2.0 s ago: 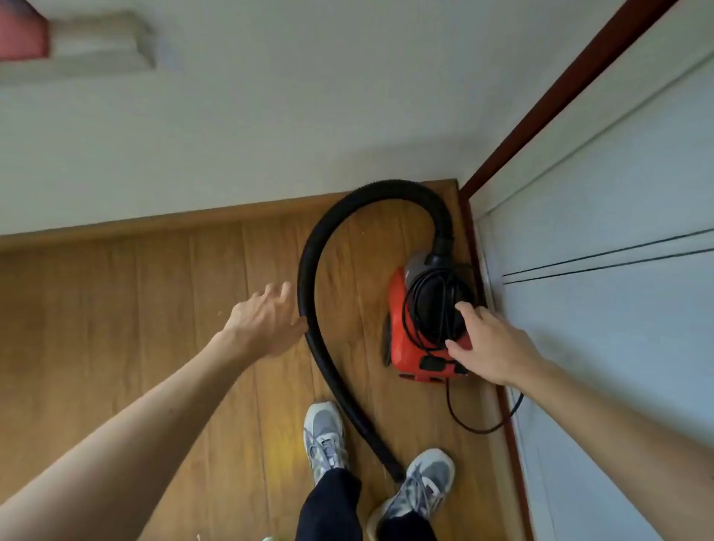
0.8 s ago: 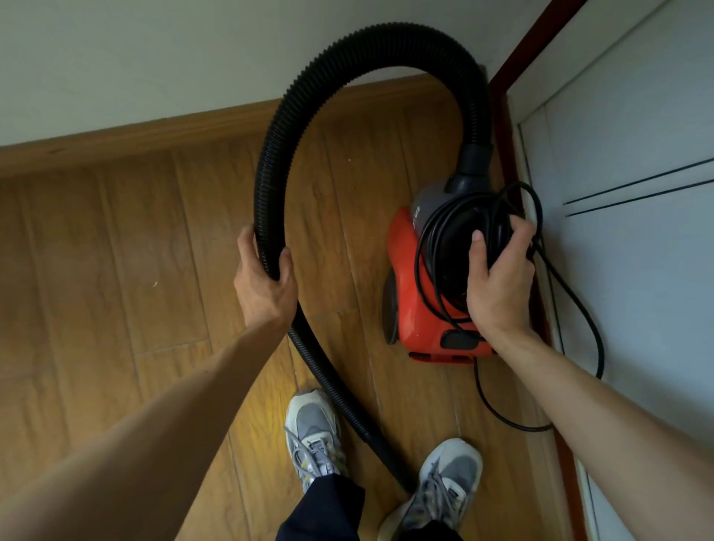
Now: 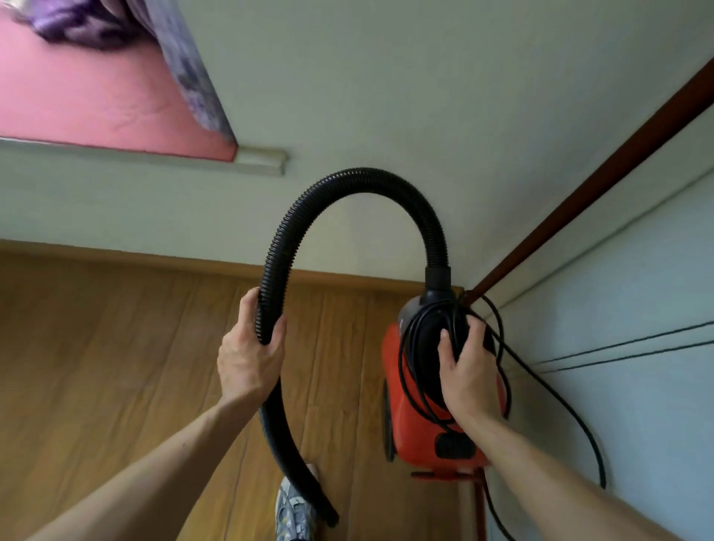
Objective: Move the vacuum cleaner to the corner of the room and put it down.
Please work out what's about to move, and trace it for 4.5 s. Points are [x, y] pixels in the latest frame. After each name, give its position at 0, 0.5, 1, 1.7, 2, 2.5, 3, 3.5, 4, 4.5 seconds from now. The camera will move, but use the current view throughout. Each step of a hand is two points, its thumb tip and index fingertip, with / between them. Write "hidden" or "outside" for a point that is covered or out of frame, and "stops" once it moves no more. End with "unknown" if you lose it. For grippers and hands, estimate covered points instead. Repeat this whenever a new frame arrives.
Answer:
red canister vacuum cleaner: [438, 385] [504, 339] hidden hidden hidden hidden hidden hidden hidden hidden
black ribbed vacuum hose: [281, 251] outside hidden hidden hidden hidden hidden hidden hidden hidden
left hand: [282, 315]/[261, 288] outside unknown
right hand: [445, 330]/[457, 318] [498, 149]/[509, 121] unknown

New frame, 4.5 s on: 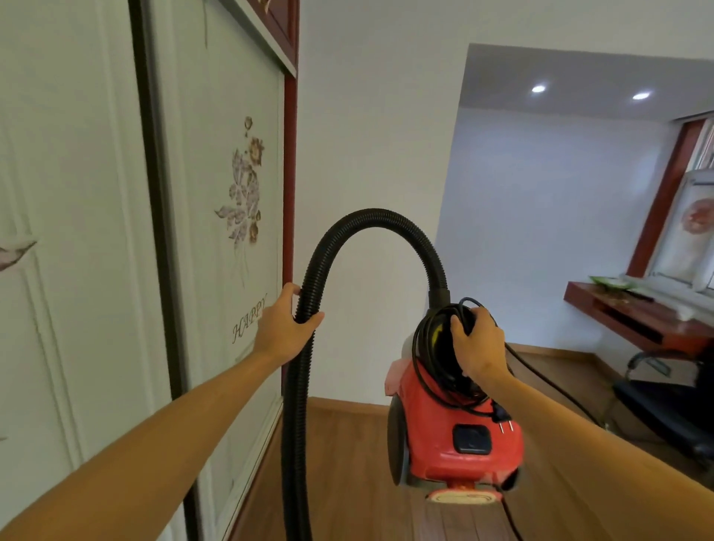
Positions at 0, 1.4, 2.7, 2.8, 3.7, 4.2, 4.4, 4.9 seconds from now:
red canister vacuum cleaner: [455, 407] [442, 287] [545, 288] [556, 288] [587, 301] [580, 324] [577, 342] [565, 379]
black ribbed vacuum hose: [314, 281] [394, 238] [515, 253] [526, 254] [550, 284] [540, 316] [535, 330] [525, 364]
black power plug with cord: [501, 416] [455, 286] [561, 295] [572, 296] [601, 308] [592, 331] hidden hidden
left hand: [324, 311]/[306, 294] [395, 255]/[389, 250] [513, 262]/[510, 258] [524, 264]/[520, 260] [551, 292]/[546, 290] [541, 326]/[536, 325] [537, 341]/[531, 340] [526, 375]/[521, 372]
right hand: [457, 315]/[465, 314] [456, 264]/[463, 266] [570, 276]/[581, 278] [580, 279]/[592, 280] [601, 300]/[609, 302] [586, 330]/[590, 332] [580, 349]/[583, 351] [565, 385]/[568, 388]

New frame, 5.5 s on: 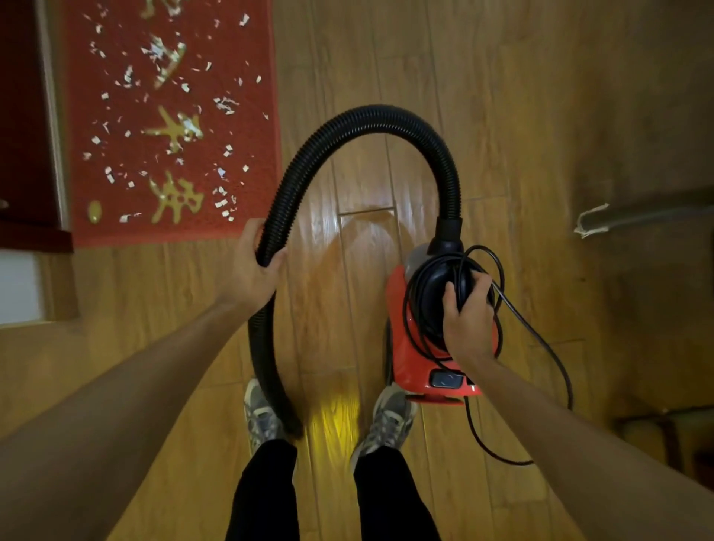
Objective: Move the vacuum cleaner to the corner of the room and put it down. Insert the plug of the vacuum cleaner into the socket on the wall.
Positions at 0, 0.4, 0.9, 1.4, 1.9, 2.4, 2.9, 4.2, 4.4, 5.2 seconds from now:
black ribbed vacuum hose: [289, 195] [304, 215] [312, 225] [298, 230] [363, 185] stops
left hand: [285, 248]/[273, 226] [307, 272]/[293, 254] [318, 287]/[303, 269] [319, 269]/[289, 235] outside unknown
right hand: [452, 281]/[465, 272] [433, 286]/[446, 276] [436, 301]/[449, 291] [440, 295]/[450, 273] outside unknown

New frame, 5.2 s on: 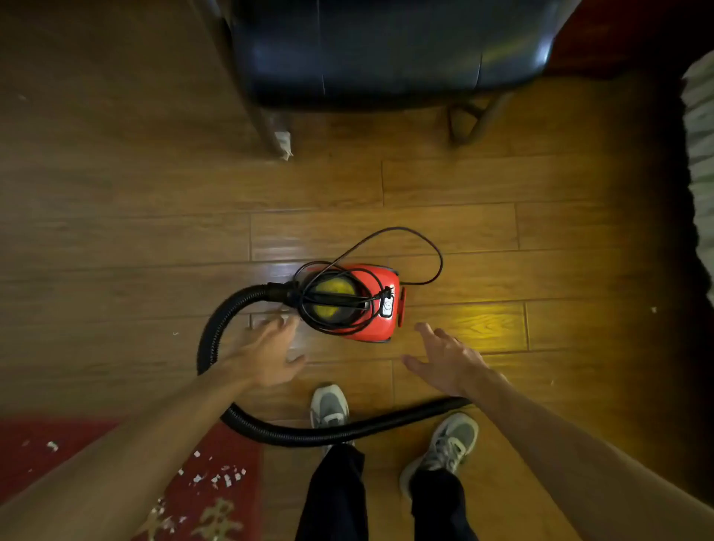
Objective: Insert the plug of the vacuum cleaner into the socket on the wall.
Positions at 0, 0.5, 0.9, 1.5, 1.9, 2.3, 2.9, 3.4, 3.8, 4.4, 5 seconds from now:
black power plug with cord: [386, 293] [386, 293] [385, 291] [418, 242] [506, 159] outside hidden hidden hidden hidden hidden
left hand: [307, 354]/[295, 318] [309, 315]/[300, 288] [292, 306]/[293, 290] [308, 290]/[314, 292] [383, 273]/[385, 271] [617, 221]/[616, 197] unknown
right hand: [400, 355]/[418, 324] [368, 321]/[386, 311] [371, 287]/[375, 303] [404, 250]/[402, 253] [490, 170]/[498, 165] outside unknown

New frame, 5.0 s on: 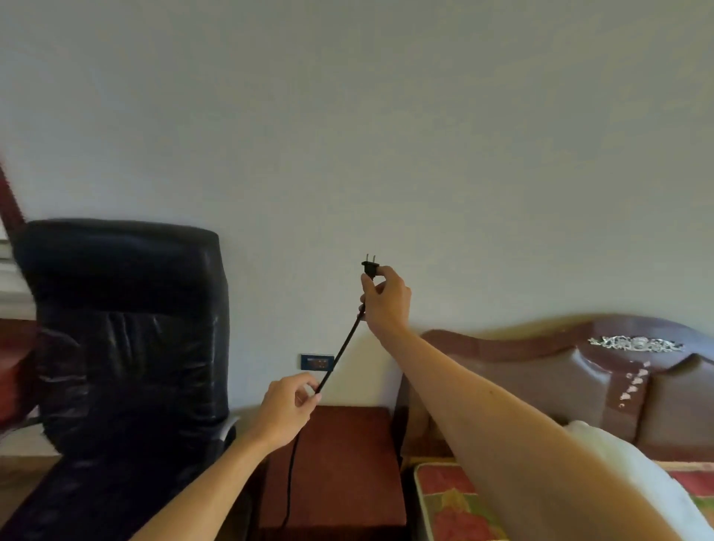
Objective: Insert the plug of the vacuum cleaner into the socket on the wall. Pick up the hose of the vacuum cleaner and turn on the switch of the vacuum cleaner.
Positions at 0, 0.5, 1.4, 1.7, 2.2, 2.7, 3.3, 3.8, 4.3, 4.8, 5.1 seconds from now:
black power plug with cord: [370, 268] [345, 307] [325, 359] [322, 364] [321, 366] [320, 362] [321, 363] [321, 363] hidden hidden hidden
left hand: [320, 395]/[322, 396] [314, 401]/[317, 402] [303, 430]/[302, 429] [302, 435]/[301, 435] [307, 437]/[306, 438] [311, 431]/[310, 432] [296, 416]/[294, 411] [282, 389]/[266, 372] [232, 418]/[202, 398] outside unknown
right hand: [367, 277]/[368, 272] [343, 312]/[344, 310] [324, 363]/[324, 363] [321, 369]/[322, 369] [320, 370]/[321, 371] [322, 367]/[322, 373] [318, 373]/[325, 369] [317, 374]/[328, 355] [295, 373]/[299, 348] [144, 464]/[138, 413] outside

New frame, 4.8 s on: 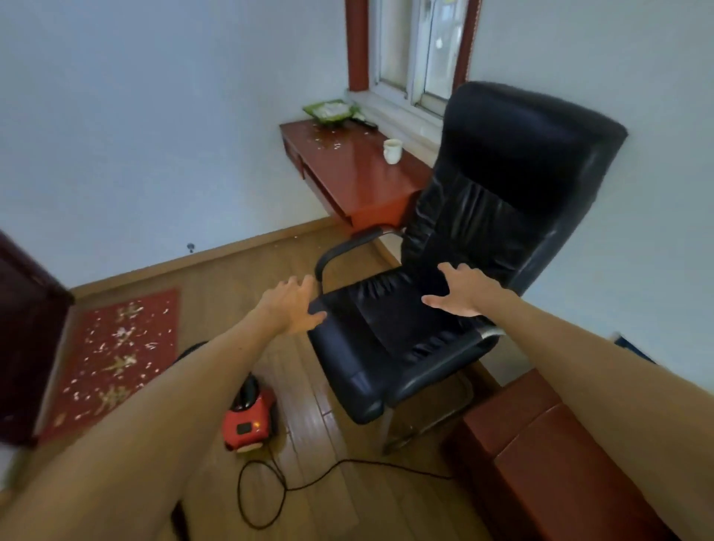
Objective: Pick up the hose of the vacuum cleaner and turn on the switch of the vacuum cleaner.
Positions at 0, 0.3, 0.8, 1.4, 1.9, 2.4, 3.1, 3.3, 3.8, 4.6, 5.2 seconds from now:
left hand: [325, 312]/[308, 279] [173, 343]/[151, 309] outside outside outside outside outside outside [95, 283]/[111, 271] [144, 401]/[162, 392] [158, 454]/[171, 446]
right hand: [422, 298]/[441, 263] [283, 308]/[307, 264] outside/[26, 294] outside outside outside outside/[20, 243] [34, 268]/[71, 249] [134, 317]/[167, 311] [139, 464]/[166, 471] [151, 506]/[173, 512]

